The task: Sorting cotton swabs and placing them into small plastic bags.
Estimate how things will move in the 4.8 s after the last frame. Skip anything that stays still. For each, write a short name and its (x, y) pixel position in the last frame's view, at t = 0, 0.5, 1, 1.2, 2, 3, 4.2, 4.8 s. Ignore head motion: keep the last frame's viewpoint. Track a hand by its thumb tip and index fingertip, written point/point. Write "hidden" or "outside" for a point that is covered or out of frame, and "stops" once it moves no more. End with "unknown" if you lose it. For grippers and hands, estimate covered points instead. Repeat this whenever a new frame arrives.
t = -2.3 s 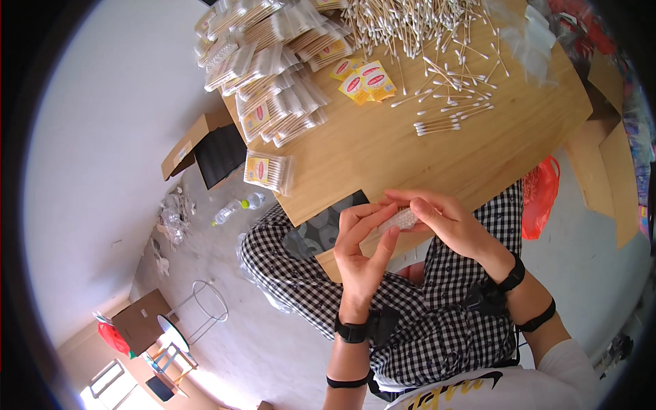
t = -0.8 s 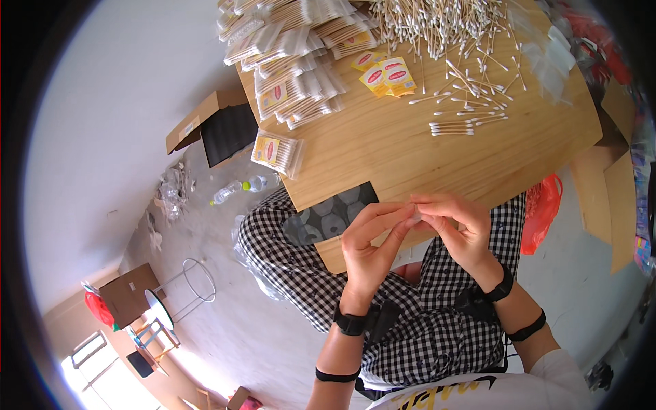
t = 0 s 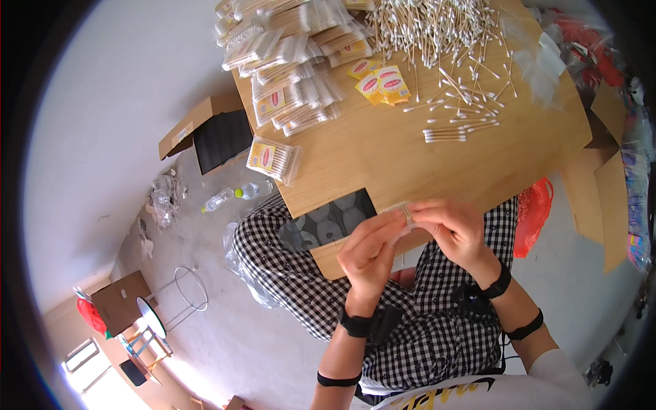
clear bag of cotton swabs with yellow label: (401, 217) (408, 228) (404, 237) (403, 219) (401, 230) (401, 245) (413, 238) (428, 308)
left hand: (399, 230)/(398, 216) (403, 240)/(405, 224) (402, 260)/(408, 253) (397, 232)/(397, 221) (405, 236)/(391, 211) (403, 249)/(390, 228) (402, 249)/(401, 241) (437, 316)/(420, 287)
right hand: (420, 218)/(418, 214) (418, 233)/(415, 227) (426, 239)/(422, 237) (420, 219)/(418, 215) (428, 224)/(411, 206) (413, 241)/(408, 230) (431, 241)/(426, 235) (446, 282)/(450, 279)

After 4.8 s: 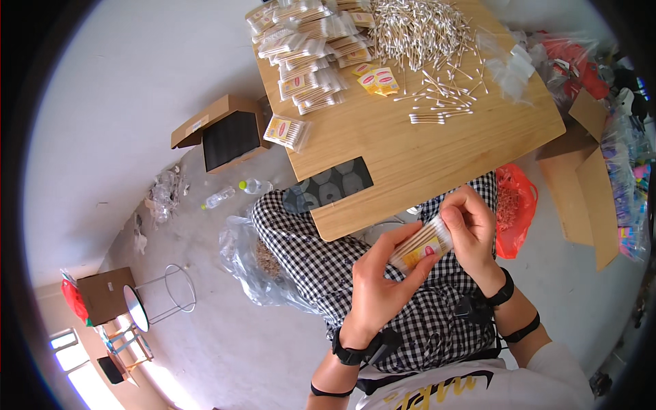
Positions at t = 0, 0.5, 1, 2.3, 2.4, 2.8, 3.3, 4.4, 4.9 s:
clear bag of cotton swabs with yellow label: (422, 246) (443, 246) (440, 267) (416, 269) (416, 265) (423, 266) (418, 247) (430, 249) (431, 267)
left hand: (432, 260)/(413, 227) (457, 297)/(421, 233) (433, 275)/(430, 237) (426, 275)/(415, 252) (424, 273)/(413, 250) (423, 274)/(417, 252) (419, 253)/(391, 231) (419, 279)/(390, 221) (429, 290)/(411, 247)
right hand: (436, 211)/(440, 216) (454, 192)/(445, 206) (423, 231)/(408, 237) (449, 213)/(413, 242) (459, 218)/(417, 238) (441, 242)/(411, 234) (455, 233)/(447, 238) (463, 215)/(460, 227) (456, 242)/(460, 244)

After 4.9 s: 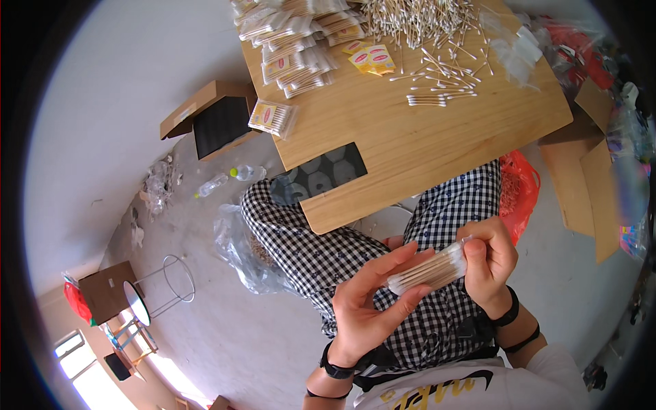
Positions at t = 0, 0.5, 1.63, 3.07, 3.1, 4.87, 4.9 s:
clear bag of cotton swabs with yellow label: (428, 270) (431, 266) (400, 175) (398, 177) stops
left hand: (426, 294)/(408, 247) (419, 284)/(410, 262) (391, 190)/(394, 169) (390, 181)/(385, 170) (390, 180)/(385, 169) (383, 186)/(386, 175) (383, 187)/(385, 176)
right hand: (457, 243)/(461, 244) (461, 310)/(460, 249) (416, 176)/(412, 172) (408, 173)/(400, 169) (409, 173)/(400, 169) (410, 177)/(405, 172) (411, 178)/(405, 173)

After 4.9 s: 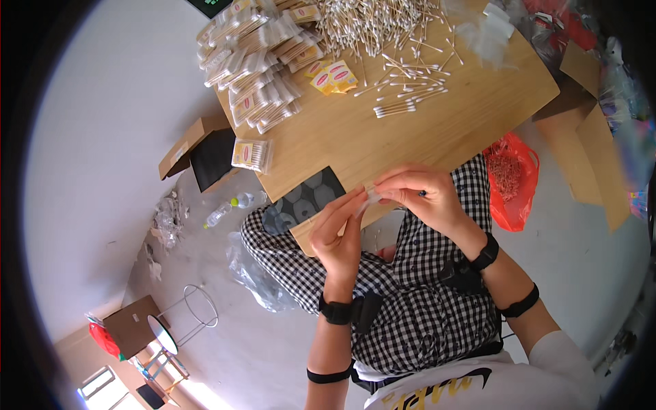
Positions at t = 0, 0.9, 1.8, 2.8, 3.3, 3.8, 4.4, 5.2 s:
clear bag of cotton swabs with yellow label: (371, 196) (385, 198) (402, 240) (398, 252) (386, 247) (402, 258) (402, 251) (357, 183)
left hand: (362, 204)/(361, 193) (377, 205)/(377, 194) (381, 231)/(378, 229) (359, 236)/(367, 237) (355, 229)/(372, 229) (383, 268)/(380, 255) (391, 262)/(387, 255) (335, 207)/(327, 204)
right hand: (385, 192)/(378, 188) (399, 191)/(391, 187) (401, 233)/(392, 203) (417, 298)/(396, 231) (409, 293)/(389, 225) (410, 255)/(410, 238) (416, 249)/(421, 248) (371, 165)/(384, 157)

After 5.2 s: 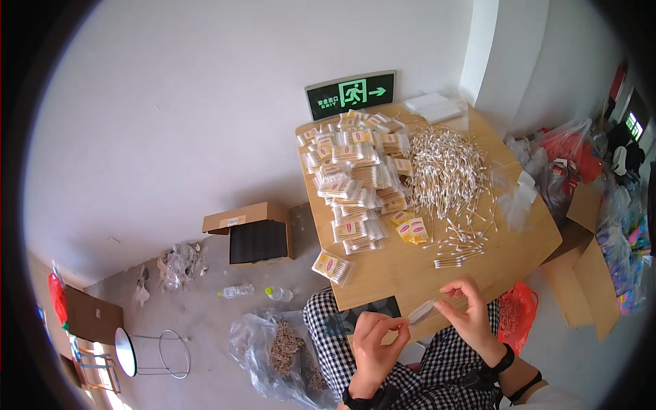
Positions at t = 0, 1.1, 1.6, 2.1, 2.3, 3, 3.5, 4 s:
clear bag of cotton swabs with yellow label: (421, 312) (387, 118) (391, 139) stops
empty small clear plastic bag: hidden hidden hidden hidden (512, 222) (501, 227) (495, 246) (447, 356)
left hand: (402, 326)/(401, 322) (361, 357)/(379, 342) (200, 317)/(263, 241) unknown
right hand: (437, 301)/(445, 298) (402, 117)/(403, 121) (426, 136)/(429, 129) (528, 249)/(530, 239) (510, 246)/(512, 236) (506, 240)/(506, 235) (500, 255)/(499, 253) (455, 359)/(454, 353)

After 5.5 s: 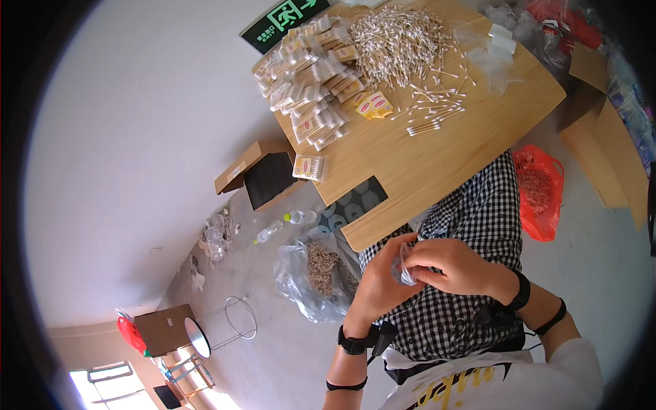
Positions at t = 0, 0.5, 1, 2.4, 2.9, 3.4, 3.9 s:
empty small clear plastic bag: (405, 265) (333, 254) (325, 225) (330, 221) stops
small row of cotton swabs: (423, 128) (423, 128) (423, 128) (423, 128) (423, 128) (418, 128) (409, 117)
left hand: (424, 280)/(415, 238) (349, 259)/(332, 252) (332, 232)/(320, 215) (343, 236)/(322, 195) (383, 207)/(360, 178) (390, 184)/(379, 170) (391, 189)/(382, 172)
right hand: (414, 278)/(408, 269) (414, 261)/(408, 255) (424, 248)/(413, 237) (434, 240)/(425, 229) (443, 199)/(434, 184) (432, 131)/(420, 122) (427, 121)/(409, 112)

